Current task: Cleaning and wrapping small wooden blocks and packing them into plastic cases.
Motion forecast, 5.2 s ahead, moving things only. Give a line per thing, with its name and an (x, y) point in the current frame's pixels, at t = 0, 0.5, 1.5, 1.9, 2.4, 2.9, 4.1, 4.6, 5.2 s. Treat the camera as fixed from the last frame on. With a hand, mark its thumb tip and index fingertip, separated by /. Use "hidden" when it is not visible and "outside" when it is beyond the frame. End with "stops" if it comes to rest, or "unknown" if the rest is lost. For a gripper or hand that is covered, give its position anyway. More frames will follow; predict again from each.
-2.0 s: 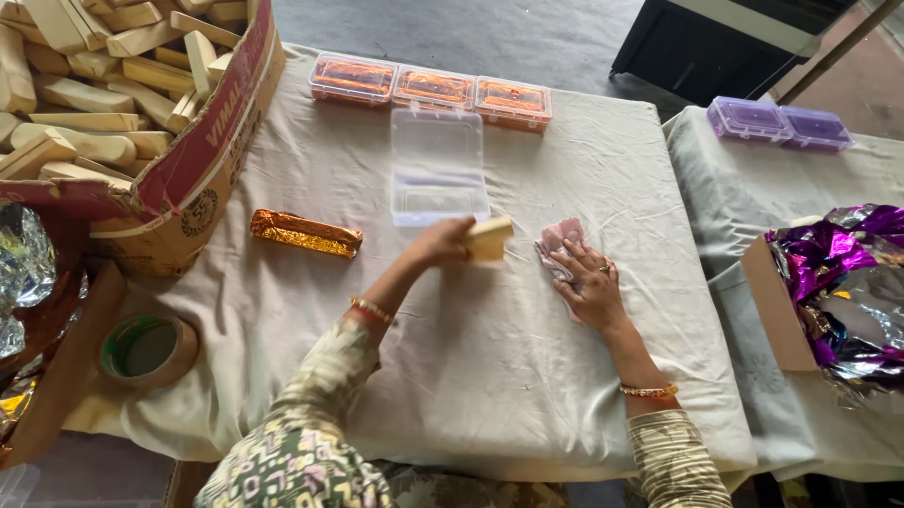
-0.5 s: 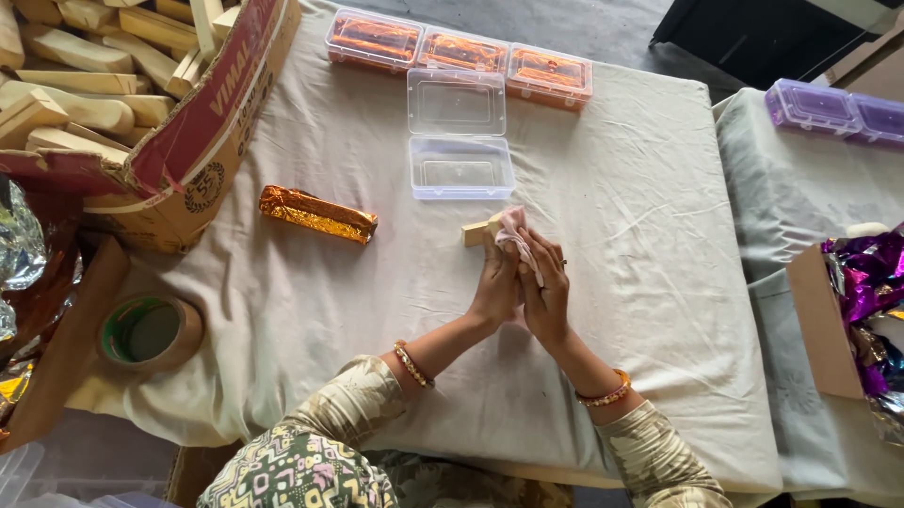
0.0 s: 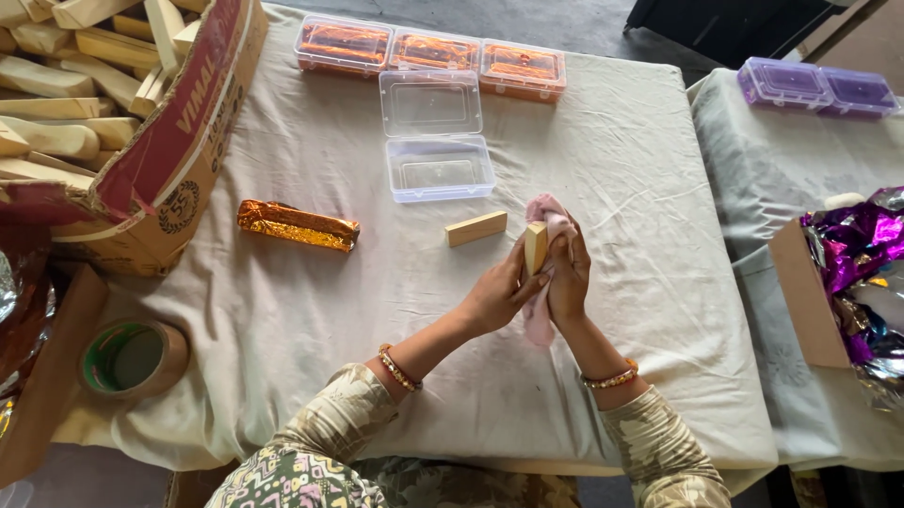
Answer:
small wooden block: (535, 250) (463, 220) hidden hidden (517, 252) (462, 229) (519, 252) (462, 219) (530, 251)
pink cloth: (547, 261) (513, 280) (515, 248) (490, 262) (528, 253) (484, 275) (537, 253) (484, 263) (549, 259)
left hand: (547, 276)/(534, 224) (457, 210)/(475, 202) (503, 272)/(521, 267) (459, 226)/(468, 201) (523, 260)/(525, 233) (440, 216)/(443, 217) (527, 254)/(541, 242) (465, 229)/(451, 194) (547, 274)/(527, 220)
right hand: (562, 237)/(558, 205) (533, 248)/(522, 217) (519, 257)/(512, 235) (501, 272)/(502, 238) (538, 245)/(537, 221) (487, 287)/(490, 252) (529, 258)/(540, 230) (495, 288)/(491, 249) (549, 254)/(556, 220)

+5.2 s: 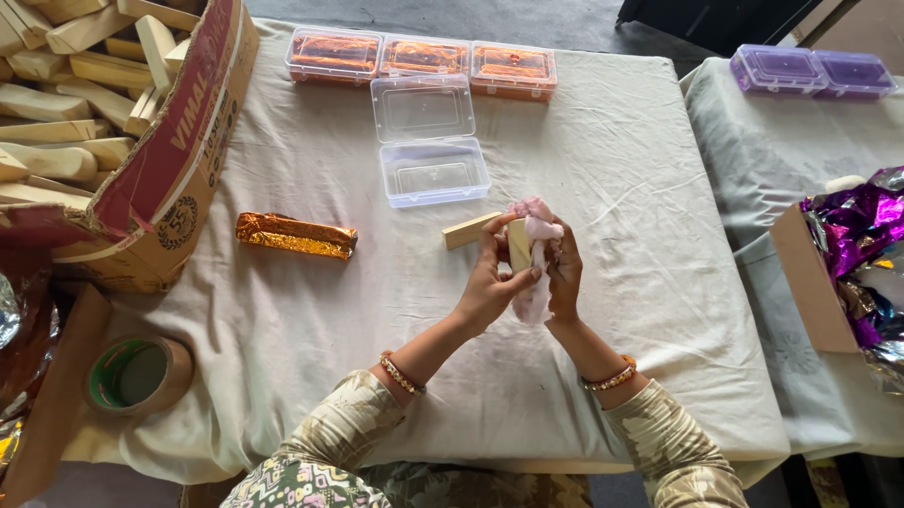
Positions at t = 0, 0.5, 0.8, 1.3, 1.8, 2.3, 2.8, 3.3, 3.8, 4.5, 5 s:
small wooden block: (518, 247) (523, 299) (492, 266) (507, 278) (487, 301) (507, 275) (531, 245) (523, 255) hidden hidden (510, 246)
pink cloth: (537, 254) (582, 231) (522, 244) (518, 235) (480, 256) (536, 234) (548, 225) (540, 233) (518, 244) (515, 248) (538, 228)
left hand: (536, 269)/(514, 216) (526, 279)/(529, 259) (503, 241)/(505, 222) (493, 239)/(503, 230) (468, 233)/(471, 233) (530, 269)/(531, 237) (524, 256)/(530, 224) (519, 253)/(528, 233) (512, 256)/(518, 240) (515, 252)/(516, 237) (526, 252)/(521, 228)
right hand: (536, 248)/(542, 214) (580, 222)/(590, 199) (531, 235)/(525, 217) (518, 250)/(521, 220) (485, 284)/(478, 243) (536, 248)/(548, 218) (550, 228)/(543, 215) (540, 238)/(541, 221) (529, 249)/(518, 232) (518, 251)/(517, 237) (535, 243)/(536, 220)

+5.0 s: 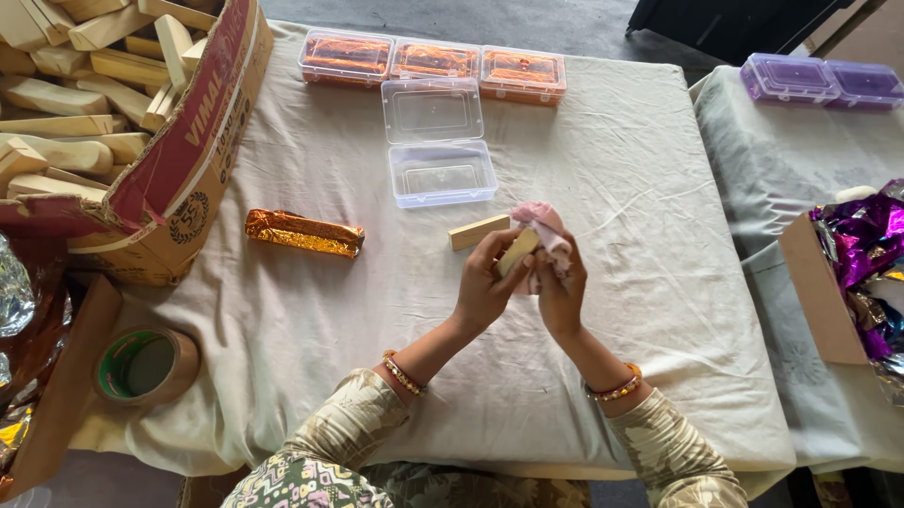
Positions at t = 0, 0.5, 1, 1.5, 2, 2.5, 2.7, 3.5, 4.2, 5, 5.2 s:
small wooden block: (517, 251) (496, 239) (457, 226) (530, 261) (453, 227) (476, 231) (495, 248) (509, 258) (537, 262) (499, 226) (520, 254)
pink cloth: (545, 234) (510, 278) (513, 269) (547, 247) (477, 274) (498, 282) (550, 245) (534, 247) (561, 231) (508, 257) (548, 234)
left hand: (533, 257)/(528, 234) (511, 243)/(502, 216) (449, 211)/(442, 182) (527, 261)/(532, 230) (447, 221)/(440, 198) (476, 224)/(477, 210) (478, 222)/(493, 205) (517, 252)/(506, 225) (545, 274)/(538, 246) (491, 233)/(497, 206) (525, 255)/(525, 223)
right hand: (542, 249)/(543, 226) (501, 288)/(490, 265) (506, 286)/(511, 260) (547, 254)/(548, 228) (473, 301)/(469, 260) (495, 292)/(500, 269) (543, 242)/(550, 227) (526, 252)/(528, 229) (556, 242)/(555, 215) (509, 262)/(513, 227) (533, 255)/(538, 223)

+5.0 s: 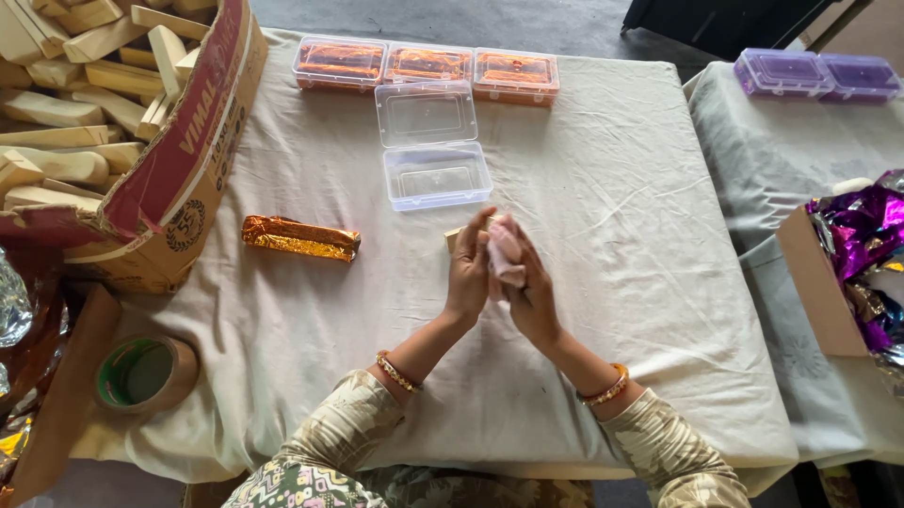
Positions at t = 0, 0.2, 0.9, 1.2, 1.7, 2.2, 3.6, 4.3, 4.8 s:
small wooden block: (494, 226) (516, 254) (516, 251) (452, 228) (526, 248) (497, 234) (466, 225) (441, 216) (497, 283)
pink cloth: (504, 257) (544, 233) (544, 234) (490, 274) (563, 235) (514, 251) (542, 226) (464, 271) (502, 250)
left hand: (486, 233)/(492, 207) (521, 255)/(520, 223) (533, 261)/(524, 223) (467, 227)/(459, 207) (529, 260)/(513, 232) (495, 239)/(498, 218) (457, 213)/(466, 201) (432, 209)/(438, 191) (490, 236)/(495, 209)
right hand: (505, 262)/(508, 227) (530, 254)/(534, 222) (528, 255)/(523, 239) (484, 290)/(479, 265) (548, 243)/(556, 221) (504, 273)/(511, 235) (545, 232)/(549, 213) (472, 288)/(454, 256) (504, 260)/(500, 233)

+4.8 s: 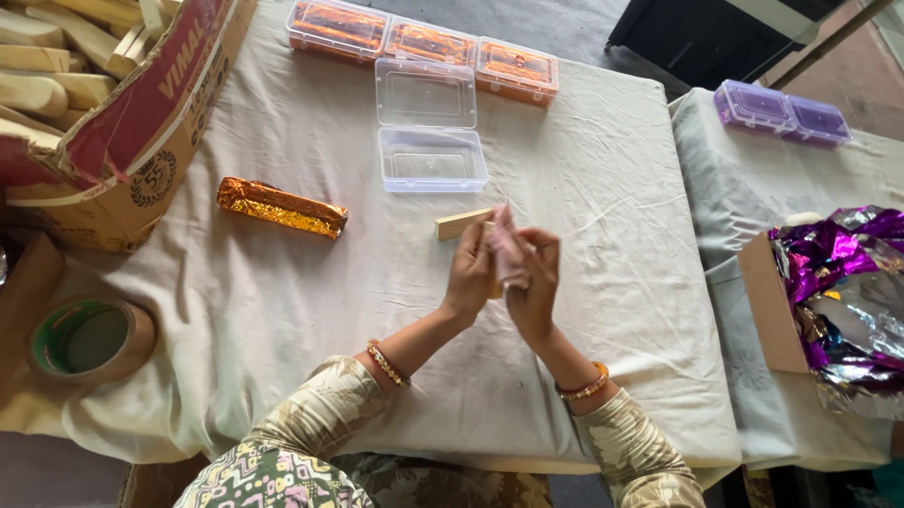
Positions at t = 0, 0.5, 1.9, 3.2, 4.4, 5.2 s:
small wooden block: (496, 282) (487, 225) (486, 266) (528, 241) (511, 245) (521, 253)
pink cloth: (507, 250) (494, 261) (503, 250) (558, 248) (533, 262) (545, 253)
left hand: (496, 234)/(501, 207) (478, 218)/(491, 210) (484, 227)/(469, 198) (530, 249)/(535, 213) (525, 248)/(522, 217) (528, 255)/(522, 215)
right hand: (507, 260)/(508, 232) (498, 270)/(492, 246) (507, 264)/(502, 235) (547, 248)/(562, 227) (510, 270)/(521, 240) (525, 264)/(530, 251)

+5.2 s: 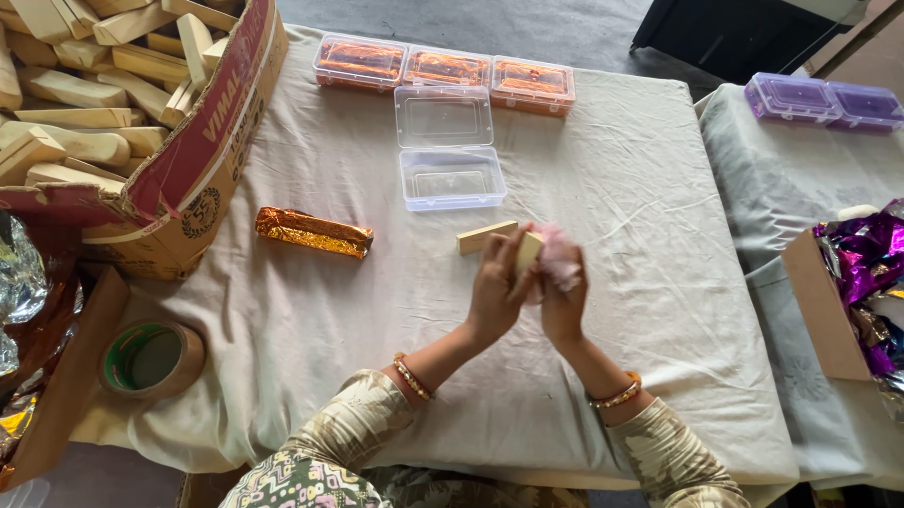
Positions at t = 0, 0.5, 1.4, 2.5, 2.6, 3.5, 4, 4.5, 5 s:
small wooden block: (527, 257) (478, 233) (514, 246) (517, 258) (499, 247) (524, 259) (525, 226) (543, 265) (489, 208)
pink cloth: (557, 257) (505, 287) (541, 272) (550, 253) (529, 275) (552, 254) (509, 264) (566, 250) (508, 285)
left hand: (534, 258)/(525, 220) (472, 225)/(470, 197) (522, 249)/(509, 219) (539, 264)/(528, 248) (514, 245)/(507, 232) (537, 265)/(531, 231) (504, 246)/(518, 219) (541, 269)/(545, 241) (482, 217)/(479, 188)
right hand: (537, 269)/(541, 255) (491, 296)/(492, 273) (524, 276)/(528, 259) (540, 266)/(546, 243) (522, 275)/(531, 254) (550, 254)/(552, 237) (518, 274)/(503, 256) (559, 251)/(567, 219) (505, 282)/(504, 271)

